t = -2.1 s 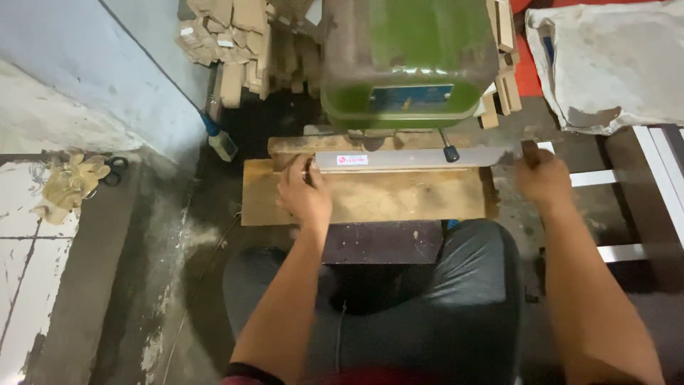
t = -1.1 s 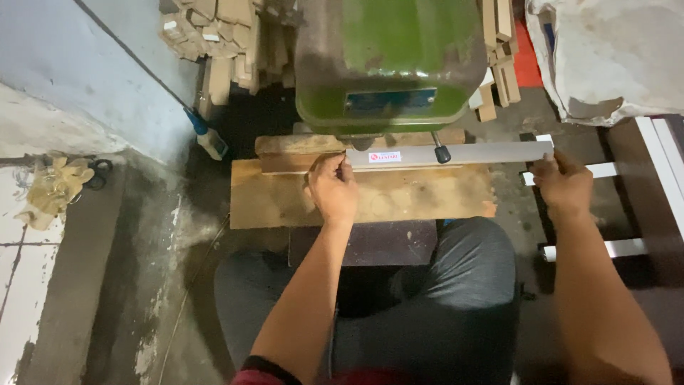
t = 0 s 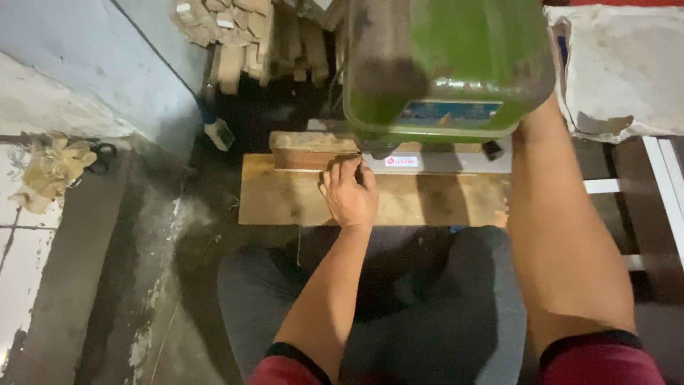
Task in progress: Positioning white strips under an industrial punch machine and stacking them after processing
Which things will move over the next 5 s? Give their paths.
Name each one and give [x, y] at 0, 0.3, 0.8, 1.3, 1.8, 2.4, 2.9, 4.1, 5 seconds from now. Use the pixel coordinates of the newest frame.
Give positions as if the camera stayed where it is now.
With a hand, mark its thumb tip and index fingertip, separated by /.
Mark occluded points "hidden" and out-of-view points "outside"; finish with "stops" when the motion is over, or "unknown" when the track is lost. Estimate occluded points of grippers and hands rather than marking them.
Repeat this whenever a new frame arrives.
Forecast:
grey laminated wooden strip with red label: [462, 161] [468, 164] [466, 172] [465, 175] [464, 175] [472, 167] [475, 166] [329, 163] [323, 159]
machine feed lever with black knobs: [493, 148] [459, 160] [496, 144] [497, 145] [526, 127] [473, 145] [462, 158] [462, 158] [469, 147]
left hand: [362, 164]/[359, 162] [364, 166]/[360, 163] [363, 166]/[360, 162] [364, 165]/[361, 161] [365, 166]/[361, 161] [366, 170]/[369, 159] [367, 166]/[372, 155] [222, 164]/[217, 158] [359, 181]/[364, 159]
right hand: [464, 132]/[457, 122] [503, 108]/[497, 80] [495, 167]/[503, 150] [493, 167]/[504, 148] [518, 134]/[519, 120] [472, 102]/[467, 93] [583, 181]/[582, 181] [435, 171]/[435, 171] [455, 138]/[450, 151]

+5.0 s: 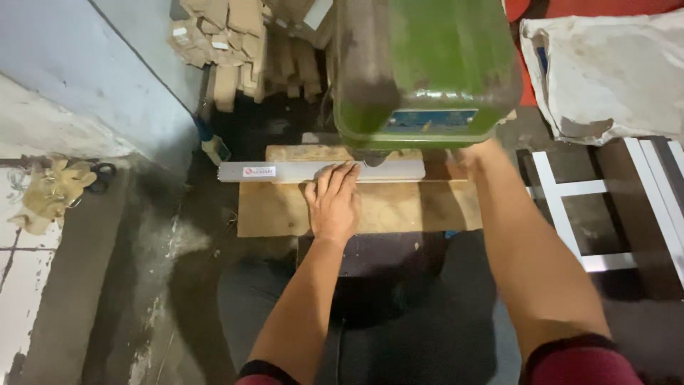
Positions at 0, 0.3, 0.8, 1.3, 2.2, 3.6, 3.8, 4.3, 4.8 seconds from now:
grey laminated wooden strip with red label: [318, 170] [318, 170] [320, 173] [319, 172] [321, 172] [280, 172] stops
machine feed lever with black knobs: [457, 153] [464, 161] [481, 150] [480, 149] [450, 169] [455, 164] [455, 164] [455, 164] [438, 160]
left hand: [354, 190]/[358, 168] [352, 189]/[357, 170] [355, 191]/[358, 172] [355, 193]/[360, 172] [353, 194]/[359, 170] [202, 175]/[171, 173] [206, 175]/[168, 173] [357, 187]/[351, 162] [358, 191]/[358, 169]
right hand: [443, 145]/[440, 158] [462, 85]/[452, 71] [486, 167]/[488, 149] [486, 168]/[486, 149] [498, 64]/[501, 54] [383, 176]/[382, 173] [382, 177]/[382, 172] [455, 170]/[450, 178] [443, 156]/[439, 155]

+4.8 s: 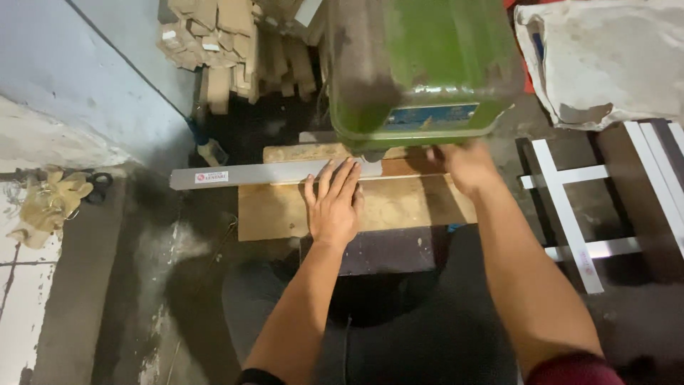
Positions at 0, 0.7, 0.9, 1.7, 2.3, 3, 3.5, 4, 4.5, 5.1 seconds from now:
grey laminated wooden strip with red label: [276, 173] [278, 172] [276, 173] [278, 174] [278, 173] [278, 173] [281, 169] [360, 185] [437, 167] [437, 162]
machine feed lever with black knobs: [438, 153] [443, 156] [494, 135] [482, 140] [515, 108] [452, 151] [457, 156] stops
left hand: [359, 188]/[358, 166] [357, 189]/[360, 165] [355, 191]/[359, 166] [355, 195]/[361, 170] [354, 194]/[360, 168] [352, 193]/[360, 169] [208, 175]/[170, 169] [277, 205]/[248, 182] [351, 175]/[348, 158] [353, 171]/[352, 161]
right hand: [444, 148]/[439, 148] [490, 88]/[501, 53] [487, 147]/[490, 124] [485, 156]/[482, 140] [508, 108]/[512, 89] [454, 143]/[451, 136] [391, 170]/[389, 167] [472, 178]/[467, 174] [535, 158]/[534, 166] [530, 160]/[529, 159]

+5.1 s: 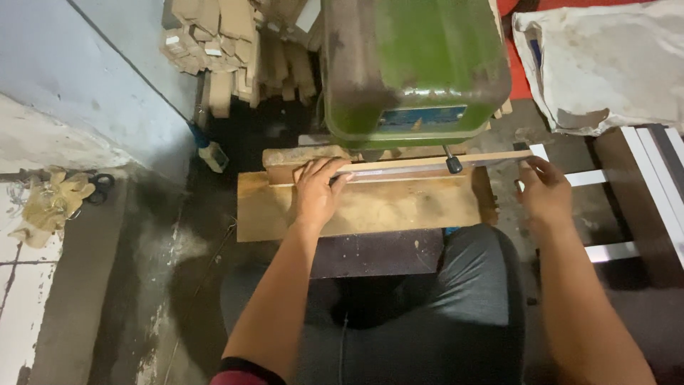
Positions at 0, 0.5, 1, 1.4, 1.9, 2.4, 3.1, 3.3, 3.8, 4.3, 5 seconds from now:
grey laminated wooden strip with red label: [433, 165] [427, 163] [429, 163] [431, 165] [344, 176] [297, 170] [299, 170] [298, 172] [297, 172] [297, 172] [342, 220]
machine feed lever with black knobs: [452, 161] [447, 161] [472, 150] [451, 159] [451, 159] [451, 159] [451, 159] [457, 161] [460, 153] [456, 160] [453, 146]
left hand: [350, 173]/[349, 163] [346, 175]/[351, 159] [347, 176]/[350, 160] [347, 179]/[350, 163] [247, 183]/[246, 176] [328, 178]/[330, 154] [357, 172]/[355, 159] [356, 173]/[356, 159] [356, 173]/[355, 162] [357, 173]/[356, 160] [351, 232]/[365, 218]
right hand: [525, 163]/[523, 162] [453, 161]/[450, 153] [443, 148]/[444, 159] [503, 159]/[497, 137] [434, 190]/[438, 177] [392, 174]/[398, 160] [419, 165]/[422, 157] [476, 153]/[465, 170] [428, 144]/[438, 141] [476, 168]/[456, 172] [585, 337]/[575, 308]

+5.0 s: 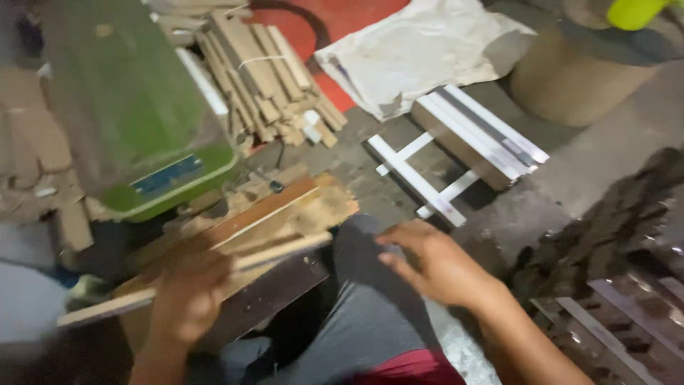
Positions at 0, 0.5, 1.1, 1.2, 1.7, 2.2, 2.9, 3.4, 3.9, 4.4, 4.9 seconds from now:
grey laminated wooden strip with red label: [203, 276] [441, 235] outside outside outside outside hidden hidden hidden hidden hidden
white laminated wooden strip with red label: [416, 180] [416, 180] [416, 180] [416, 180] [416, 180] [416, 180] [407, 171] [408, 171] [439, 151] [361, 187] [252, 221]
left hand: [226, 281]/[234, 263] [482, 300]/[517, 276] [430, 265]/[427, 256] [441, 271]/[440, 257] [443, 265]/[442, 254] [445, 254]/[440, 248] [431, 226]/[432, 224] [430, 223]/[432, 223] [420, 211]/[404, 193] [272, 243]/[277, 243] [153, 283]/[152, 283]
right hand: [381, 259]/[375, 243] [562, 316]/[555, 283] outside outside outside [515, 249]/[518, 236] [428, 210]/[439, 201] [429, 205]/[442, 196] [411, 188]/[420, 188] [396, 172]/[397, 171] [321, 178]/[330, 174]

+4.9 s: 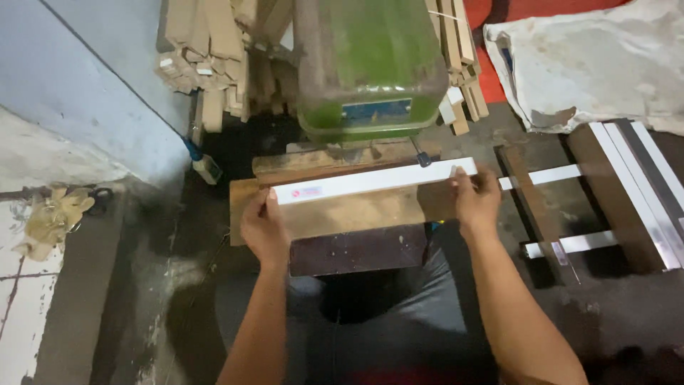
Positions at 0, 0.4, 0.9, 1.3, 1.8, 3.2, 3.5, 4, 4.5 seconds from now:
white laminated wooden strip with red label: [374, 181] [352, 172] stops
machine feed lever with black knobs: [421, 156] [421, 156] [421, 156] [421, 156] [421, 156] [394, 151] [432, 140] stops
left hand: [271, 196]/[268, 195] [266, 184]/[257, 176] [265, 187]/[252, 181] [267, 188]/[255, 180] [266, 183]/[244, 174] [338, 183]/[334, 169] stops
right hand: [459, 169]/[467, 168] [438, 167]/[445, 163] [445, 170]/[444, 167] [443, 168]/[442, 165] [445, 168]/[447, 165] [441, 108]/[436, 86] [435, 159]/[437, 138] [438, 157]/[438, 137] [438, 147]/[438, 134]

